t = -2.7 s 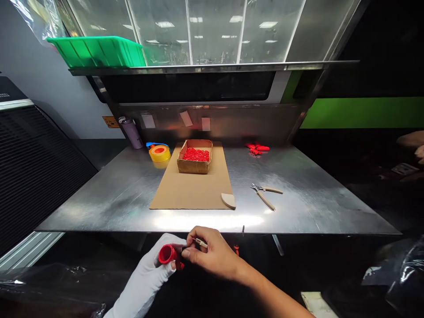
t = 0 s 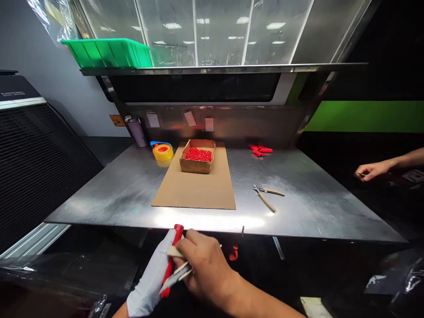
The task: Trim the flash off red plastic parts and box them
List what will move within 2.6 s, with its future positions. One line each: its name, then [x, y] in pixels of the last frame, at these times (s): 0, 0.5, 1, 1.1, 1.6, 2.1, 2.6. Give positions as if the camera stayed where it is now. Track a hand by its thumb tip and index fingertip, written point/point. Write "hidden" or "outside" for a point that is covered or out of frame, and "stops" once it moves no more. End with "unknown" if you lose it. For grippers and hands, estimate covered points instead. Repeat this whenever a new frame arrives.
red plastic tube part: [172, 260] [177, 254] [179, 258] [181, 259] [184, 264] [181, 264] [181, 268]
silver utility knife: [176, 277] [230, 195] [204, 239] [198, 249] [195, 245] stops
cream wedge-shaped sponge: [175, 253] [212, 219] [236, 198] stops
left hand: [175, 230]/[179, 237] [182, 245]/[187, 255] [185, 257]/[190, 256] [189, 258]/[194, 253] [190, 263]/[191, 267] [188, 264]/[190, 267] [188, 267]/[188, 274]
right hand: [176, 270]/[178, 267] [230, 196]/[228, 195] [195, 242]/[189, 239] [184, 261]/[180, 254] [182, 248]/[186, 255] [185, 253]/[180, 259] [182, 252]/[181, 258]

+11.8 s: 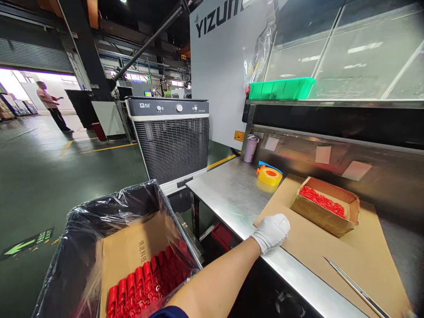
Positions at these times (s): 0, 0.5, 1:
left hand: [294, 233]/[294, 233] [296, 227]/[294, 229] [294, 220]/[293, 234]

